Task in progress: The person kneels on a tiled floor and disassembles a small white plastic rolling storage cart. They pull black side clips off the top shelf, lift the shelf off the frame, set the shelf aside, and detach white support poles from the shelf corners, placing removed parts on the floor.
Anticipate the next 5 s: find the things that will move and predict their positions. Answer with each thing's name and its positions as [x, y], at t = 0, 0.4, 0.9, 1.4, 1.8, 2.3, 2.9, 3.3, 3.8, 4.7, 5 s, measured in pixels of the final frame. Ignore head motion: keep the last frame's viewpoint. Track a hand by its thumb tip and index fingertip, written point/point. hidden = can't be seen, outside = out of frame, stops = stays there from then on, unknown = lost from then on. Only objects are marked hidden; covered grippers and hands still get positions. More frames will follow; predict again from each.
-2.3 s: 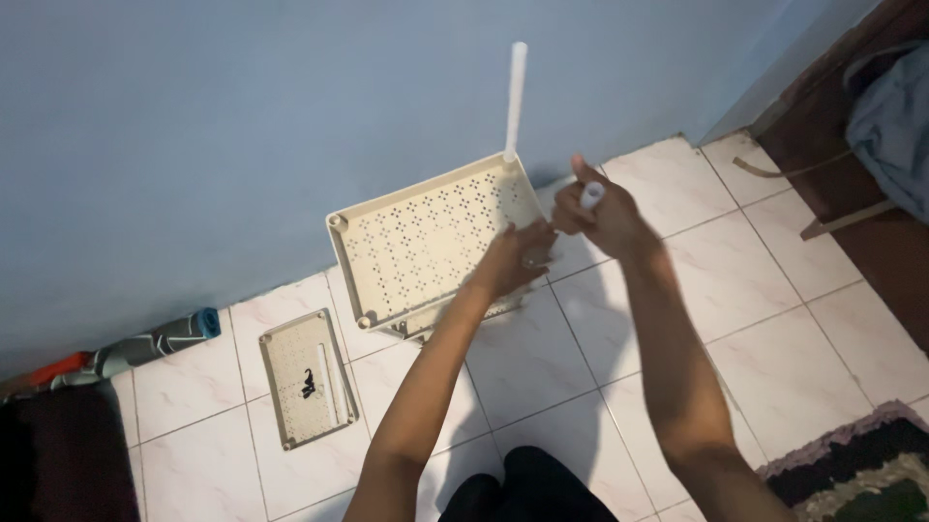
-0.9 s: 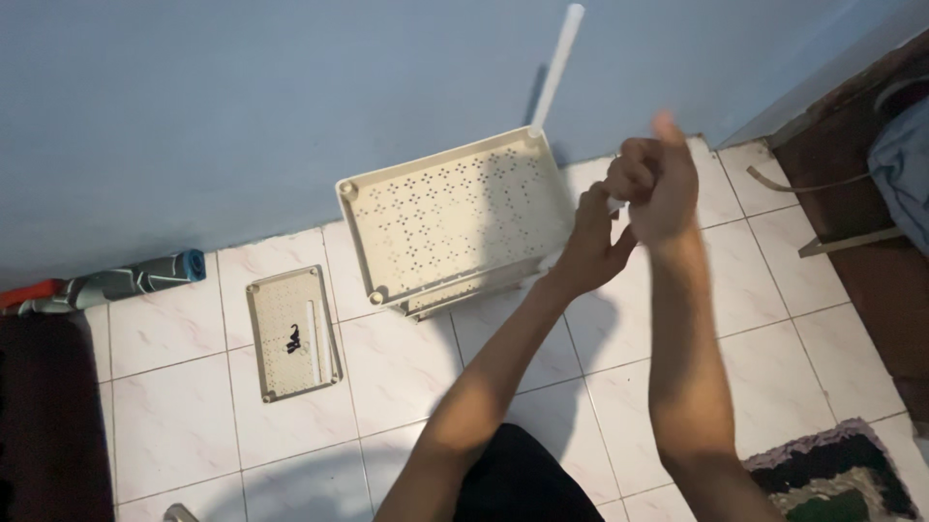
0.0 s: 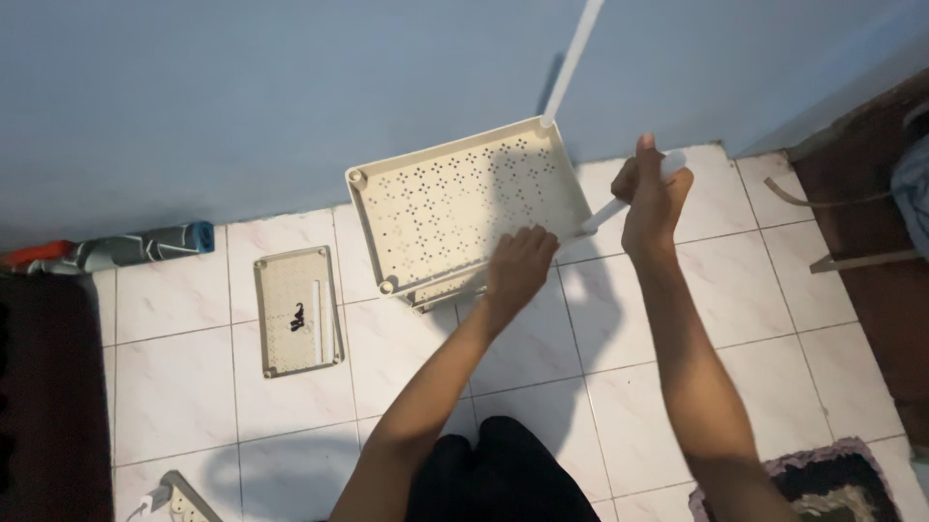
white plastic support pole: [633, 194] [622, 200] [615, 206] [617, 208] [615, 194] [610, 197] [610, 188] stops
white plastic storage cart: [469, 209] [464, 201] [461, 203] [466, 202] [467, 196] stops
left hand: [557, 245]/[550, 239] [539, 252]/[536, 249] [536, 254]/[532, 254] [538, 250]/[533, 251] [533, 247]/[533, 248] [527, 247]/[530, 245] [530, 238]/[528, 241] stops
right hand: [643, 141]/[637, 176] [610, 192]/[629, 189] [678, 122]/[648, 196] [660, 194]/[615, 205] [650, 134]/[615, 188] [710, 136]/[635, 182] [686, 146]/[638, 163] [671, 116]/[626, 167] [655, 168]/[616, 176] [625, 121]/[628, 175] [641, 179]/[603, 172]

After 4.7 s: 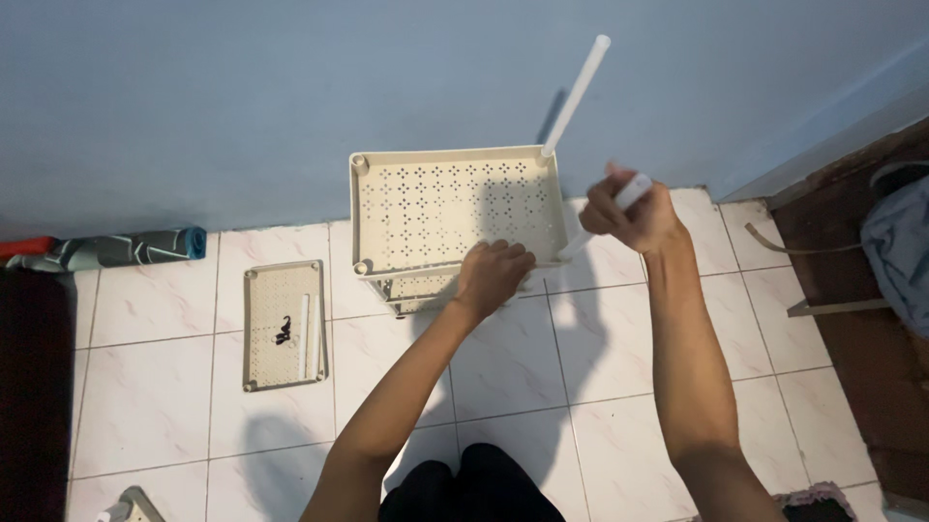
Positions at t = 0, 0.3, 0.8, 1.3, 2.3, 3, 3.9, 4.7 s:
white plastic support pole: [604, 216] [605, 221] [608, 223] [599, 222] [330, 269] [302, 333] hidden [316, 333]
white plastic support pole: [575, 96] [575, 96] [575, 96] [575, 96] [575, 96] [575, 96] [575, 96] [590, 120]
white plastic storage cart: [457, 215] [460, 216] [460, 216] [458, 218] [503, 214] [503, 214] [503, 214] [451, 237]
left hand: [526, 270]/[525, 268] [528, 269]/[527, 268] [530, 267]/[526, 269] [529, 268]/[526, 268] [354, 335]/[345, 323] [316, 374]/[312, 368] [265, 306]/[265, 290] [566, 191]/[551, 170]
right hand: [623, 161]/[623, 212] [636, 215]/[599, 207] [640, 186]/[609, 225] [639, 218]/[607, 203] [353, 289]/[346, 247] [292, 374]/[303, 364] [603, 245]/[590, 242] [601, 77]/[592, 104]

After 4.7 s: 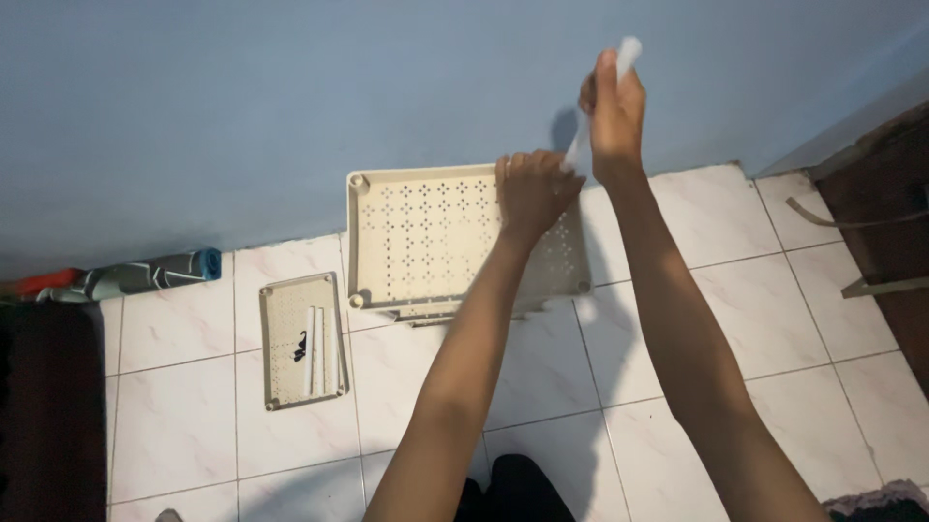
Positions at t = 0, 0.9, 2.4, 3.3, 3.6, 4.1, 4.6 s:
white plastic support pole: [599, 104] [590, 154] [586, 152] [597, 150] [590, 157] [595, 145] [600, 149]
white plastic storage cart: [464, 239] [468, 279] [472, 280] [475, 279] stops
left hand: [580, 184]/[563, 162] [580, 219]/[558, 193] [578, 229]/[534, 177] [584, 229]/[535, 177] [571, 235]/[537, 175] [583, 233]/[537, 179] [586, 233]/[539, 181]
right hand: [608, 55]/[601, 87] [656, 52]/[624, 134] [640, 68]/[607, 121] [704, 31]/[638, 117] [652, 131]/[601, 130] [654, 98]/[596, 99] [585, 122]/[617, 139]

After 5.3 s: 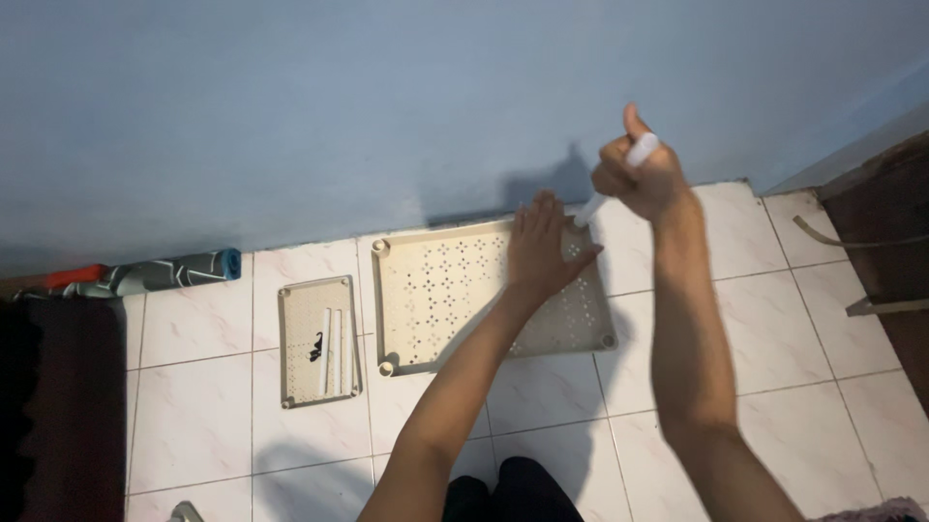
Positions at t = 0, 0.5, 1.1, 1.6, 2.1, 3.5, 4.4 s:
white plastic support pole: [615, 180] [612, 184] [619, 176] [634, 125] [587, 156] [334, 356] [303, 360]
left hand: [597, 252]/[555, 200] [590, 260]/[557, 202] [596, 256]/[561, 201] [606, 255]/[567, 205] [543, 245]/[541, 211] [344, 384]/[332, 367] [431, 371]/[423, 344]
right hand: [648, 101]/[640, 168] [669, 146]/[634, 148] [642, 157]/[637, 133] [611, 90]/[651, 127] [588, 99]/[585, 128] [346, 401]/[349, 380] [458, 383]/[459, 362]

